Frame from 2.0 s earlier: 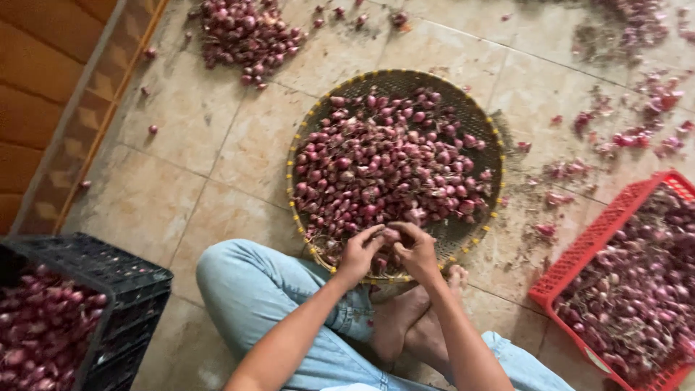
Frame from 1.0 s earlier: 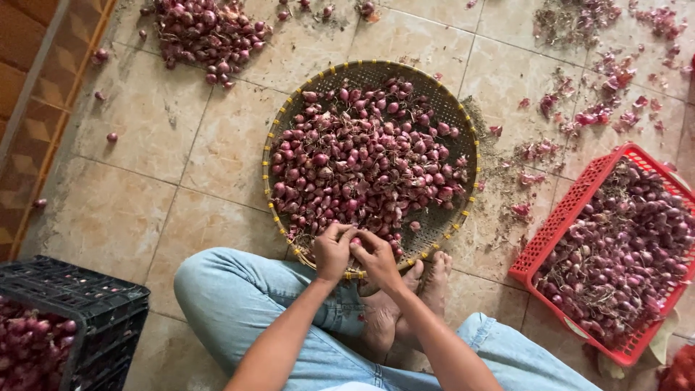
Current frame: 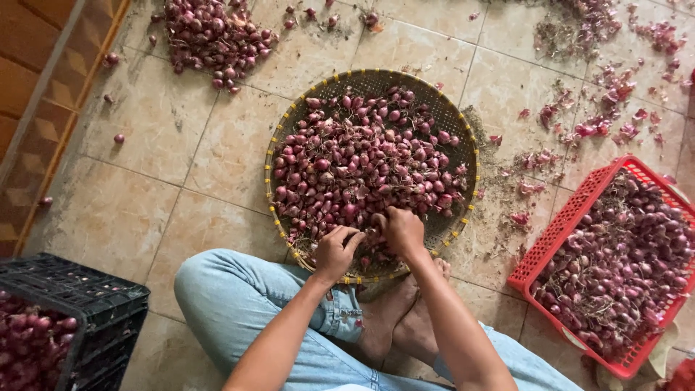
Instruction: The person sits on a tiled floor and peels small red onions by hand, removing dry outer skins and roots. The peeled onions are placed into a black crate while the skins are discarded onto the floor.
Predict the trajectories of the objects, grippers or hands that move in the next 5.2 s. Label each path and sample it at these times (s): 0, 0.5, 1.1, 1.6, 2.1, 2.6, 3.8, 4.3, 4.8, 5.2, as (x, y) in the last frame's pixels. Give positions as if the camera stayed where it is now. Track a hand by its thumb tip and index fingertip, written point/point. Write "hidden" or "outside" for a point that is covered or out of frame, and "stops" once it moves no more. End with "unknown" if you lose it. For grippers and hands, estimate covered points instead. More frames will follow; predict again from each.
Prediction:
handful of small red onions: (357, 243) (355, 244) (361, 236) (321, 218) (366, 229) (321, 221) hidden (337, 213) (359, 236) (356, 234)
left hand: (363, 233)/(360, 234) (358, 227)/(359, 227) (364, 223)/(361, 224) (341, 214)/(334, 211) (371, 226)/(372, 215) (332, 217)/(332, 212) (295, 193)/(291, 185) (350, 210)/(346, 205) (367, 233)/(367, 231) (360, 229)/(358, 226)
right hand: (378, 221)/(389, 222) (357, 243)/(363, 241) (364, 231)/(366, 238) (402, 231)/(395, 219) (368, 234)/(365, 220) (391, 219)/(395, 202) (399, 214)/(405, 201) (349, 237)/(360, 211) (370, 224)/(369, 232) (360, 231)/(358, 233)

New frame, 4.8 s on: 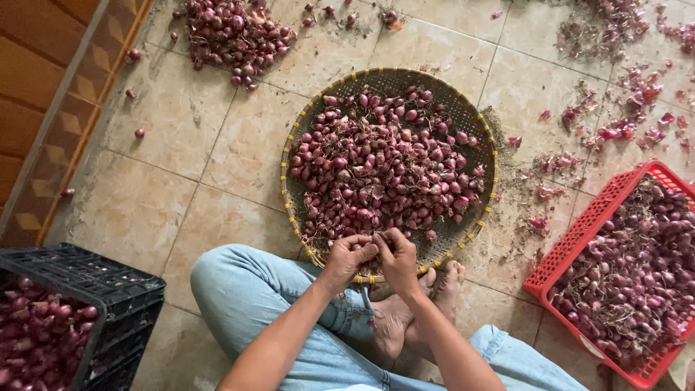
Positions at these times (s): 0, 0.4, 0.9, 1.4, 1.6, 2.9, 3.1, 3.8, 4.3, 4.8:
handful of small red onions: (367, 248) (364, 245) (328, 240) (270, 221) (262, 222) (328, 234) (337, 242) (337, 240) (343, 249) (351, 249)
small red onion: hidden hidden hidden hidden hidden (358, 211) (347, 228) hidden hidden hidden
left hand: (375, 245)/(376, 242) (368, 240)/(367, 237) (332, 229)/(335, 223) (267, 201)/(265, 195) (258, 202)/(258, 195) (330, 217)/(337, 208) (340, 227)/(344, 218) (340, 221)/(344, 223) (342, 221)/(354, 222) (347, 224)/(358, 221)
right hand: (379, 236)/(377, 244) (368, 242)/(367, 245) (373, 223)/(382, 213) (400, 230)/(404, 213) (339, 232)/(329, 213) (360, 221)/(356, 200) (358, 225)/(350, 217) (368, 221)/(370, 208) (353, 229)/(354, 227) (350, 229)/(350, 230)

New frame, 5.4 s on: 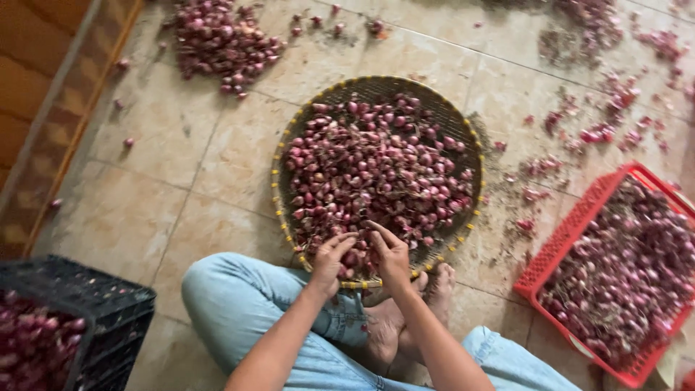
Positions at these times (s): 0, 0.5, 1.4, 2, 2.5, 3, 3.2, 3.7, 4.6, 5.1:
handful of small red onions: (346, 267) (353, 264) (347, 266) (279, 261) hidden hidden hidden hidden hidden hidden
handful of small red onions: hidden hidden hidden hidden hidden hidden hidden (319, 234) (341, 259) (324, 230)
left hand: (353, 240)/(357, 234) (358, 241)/(362, 244) (351, 242)/(352, 239) (280, 251)/(272, 246) outside (257, 227)/(253, 220) (303, 202)/(302, 202) (327, 233)/(334, 230) (346, 242)/(343, 244) (319, 225)/(318, 222)
right hand: (374, 232)/(370, 222) (360, 242)/(360, 243) (356, 254)/(346, 246) (375, 241)/(370, 235) (295, 223)/(289, 217) (358, 221)/(357, 208) (374, 218)/(377, 214) (352, 240)/(350, 224) (352, 253)/(351, 267) (373, 239)/(377, 232)

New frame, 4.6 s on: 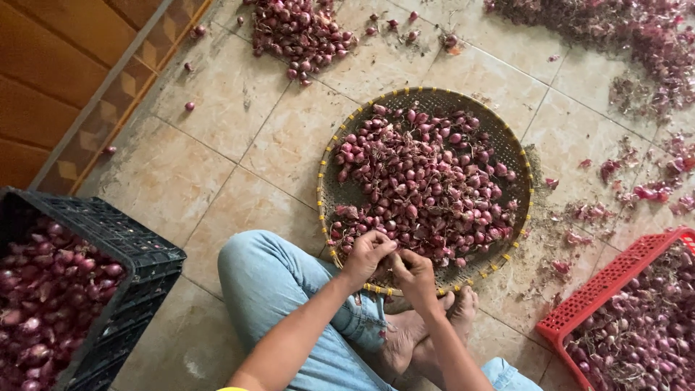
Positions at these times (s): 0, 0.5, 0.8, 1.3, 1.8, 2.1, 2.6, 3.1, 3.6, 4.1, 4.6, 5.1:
handful of small red onions: (384, 258) (370, 227) (363, 210) (377, 242) (386, 251) (397, 260) (394, 267) (395, 267) (401, 253) (398, 267) stops
left hand: (393, 243)/(389, 244) (358, 221)/(358, 217) (374, 219)/(375, 210) (387, 229)/(389, 228) (405, 254)/(399, 246) (409, 255)/(408, 251) (407, 258)/(413, 255) (406, 257)/(409, 253) (415, 252)/(412, 239) (409, 252)/(412, 247) (409, 249)/(410, 239) (408, 262)/(409, 252)
right hand: (395, 256)/(393, 269) (418, 246)/(421, 240) (407, 256)/(404, 238) (397, 249)/(403, 243) (405, 244)/(402, 242) (411, 244)/(408, 248) (441, 239)/(435, 246) (479, 236)/(485, 230) (421, 245)/(416, 257) (417, 244)/(409, 265) (416, 247)/(412, 249) (448, 246)/(438, 255)

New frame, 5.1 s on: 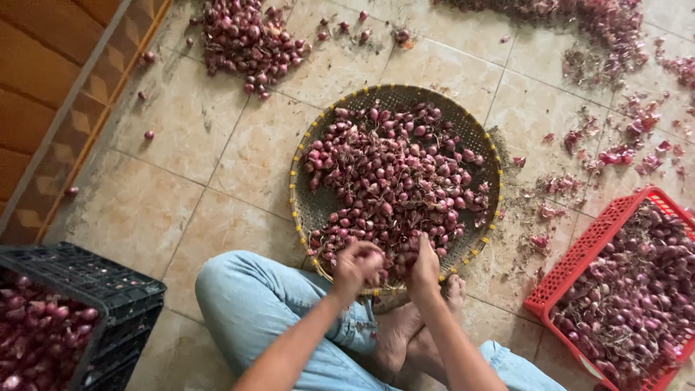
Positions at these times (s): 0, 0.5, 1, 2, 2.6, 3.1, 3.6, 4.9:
left hand: (380, 259)/(380, 250) (372, 242)/(378, 242) (389, 256)/(389, 249) (373, 242)/(375, 237) (379, 254)/(385, 242) (376, 253)/(382, 231) (374, 248)/(382, 240) (150, 245)/(155, 243)
right hand: (418, 237)/(411, 247) (394, 237)/(390, 240) (395, 242)/(389, 248) (409, 239)/(398, 237) (395, 246)/(390, 256) (384, 248)/(378, 247) (377, 254)/(377, 249) (400, 224)/(400, 212)

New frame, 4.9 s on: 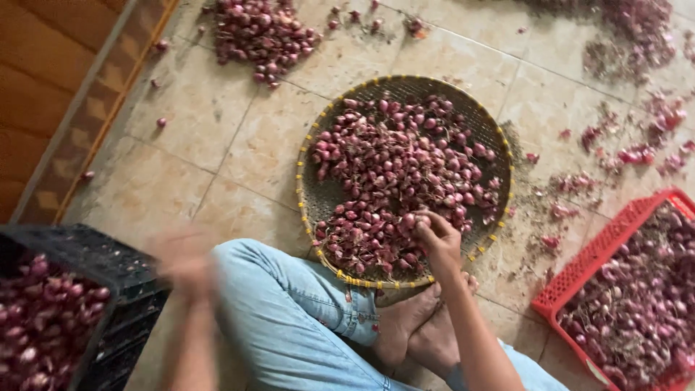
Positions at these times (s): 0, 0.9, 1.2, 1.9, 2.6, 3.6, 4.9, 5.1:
small red onion: (421, 222) (384, 235) (384, 242) (385, 243) (358, 244) (346, 234) (380, 249) (369, 255)
left hand: (169, 240)/(173, 238) (391, 238)/(386, 222) (398, 245)/(387, 236) (389, 239)/(391, 237) (361, 225)/(368, 225) (347, 227)/(351, 222) (397, 247)/(395, 243) (381, 236)/(380, 238)
right hand: (418, 225)/(417, 213) (389, 240)/(390, 238) (399, 239)/(399, 243) (406, 233)/(402, 235) (475, 226)/(493, 211) (395, 214)/(396, 208) (389, 258)/(382, 259) (403, 241)/(401, 249)

